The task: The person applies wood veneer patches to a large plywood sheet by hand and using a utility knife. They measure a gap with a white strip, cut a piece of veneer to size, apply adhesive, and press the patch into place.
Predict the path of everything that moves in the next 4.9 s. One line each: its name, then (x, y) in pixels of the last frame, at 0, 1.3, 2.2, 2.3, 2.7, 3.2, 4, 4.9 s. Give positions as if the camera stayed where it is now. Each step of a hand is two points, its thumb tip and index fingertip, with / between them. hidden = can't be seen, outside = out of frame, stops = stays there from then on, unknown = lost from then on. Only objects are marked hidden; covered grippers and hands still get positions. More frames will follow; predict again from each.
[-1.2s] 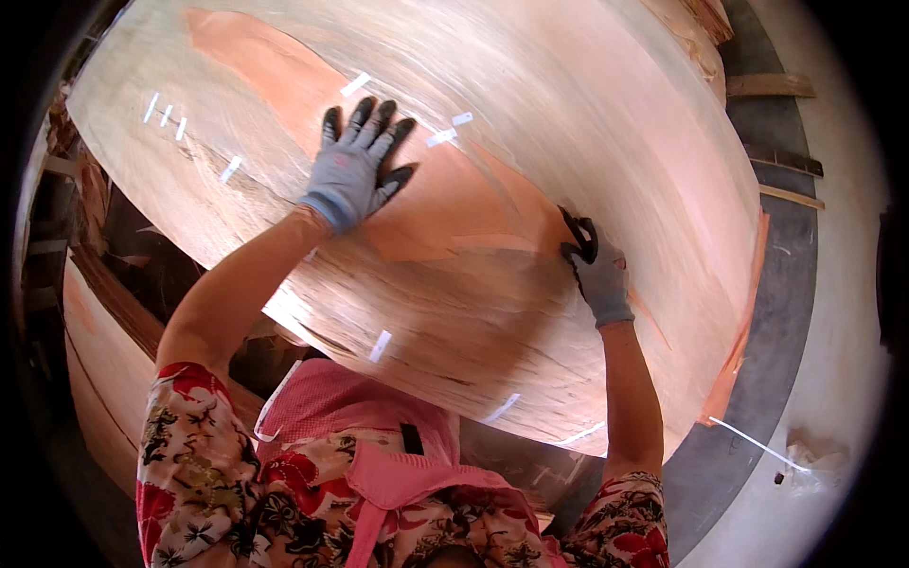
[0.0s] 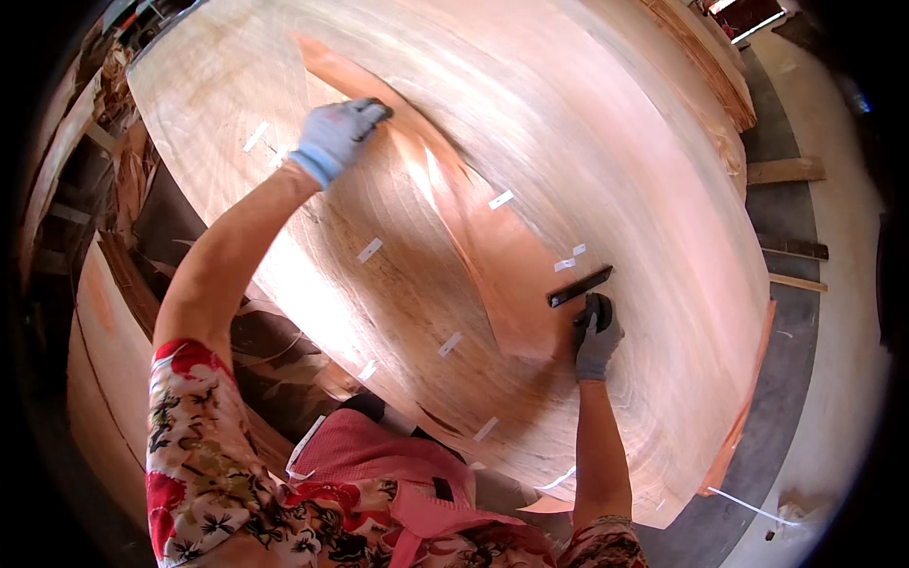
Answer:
long white perforated tape strip: hidden (296, 457) (450, 316) (478, 325) (565, 380) (578, 389) (541, 376) (486, 337)
long reddish veneer offcut: (401, 131) (272, 347) hidden hidden hidden hidden hidden hidden
left hand: (368, 120)/(382, 109) (284, 489)/(297, 463) (425, 321)/(441, 306) (453, 328)/(471, 311) (556, 265)/(583, 304) (551, 390)/(544, 402) (530, 388)/(526, 393) (468, 344)/(481, 335)
right hand: (594, 308)/(590, 298) (543, 372)/(527, 359) (519, 353)/(513, 320) (547, 344)/(538, 326) (665, 393)/(659, 374) (654, 352)/(654, 354) (604, 342)/(610, 331) (576, 364)/(591, 333)

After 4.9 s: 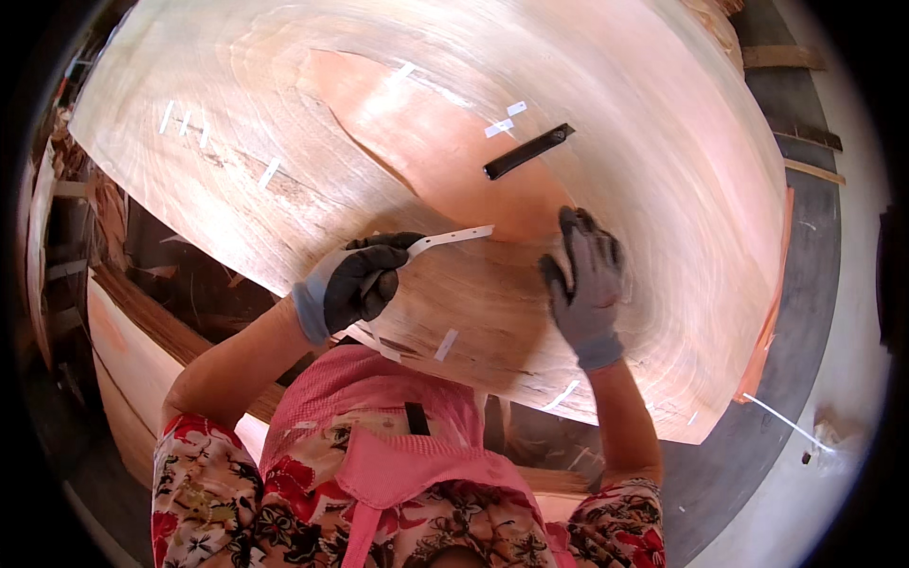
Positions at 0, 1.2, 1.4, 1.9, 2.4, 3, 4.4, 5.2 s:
black utility knife: (528, 151) (528, 151) (528, 151) (528, 151) (528, 151) (528, 151) (528, 151) (632, 169)
long white perforated tape strip: (420, 247) (400, 278) (349, 251) (303, 183) (321, 182) (267, 126) (240, 333) (265, 440)
left hand: (398, 259)/(416, 245) (376, 274)/(397, 267) (339, 246)/(358, 248) (302, 169)/(322, 158) (320, 164)/(341, 161) (276, 110)/(288, 117) (226, 331)/(235, 336) (262, 423)/(267, 403)
right hand: (549, 263)/(563, 222) (470, 262)/(450, 219) (471, 266)/(448, 221) (367, 162)/(380, 102) (373, 161)/(368, 109) (365, 136)/(355, 95) (504, 61)/(524, 39) (660, 164)/(638, 131)

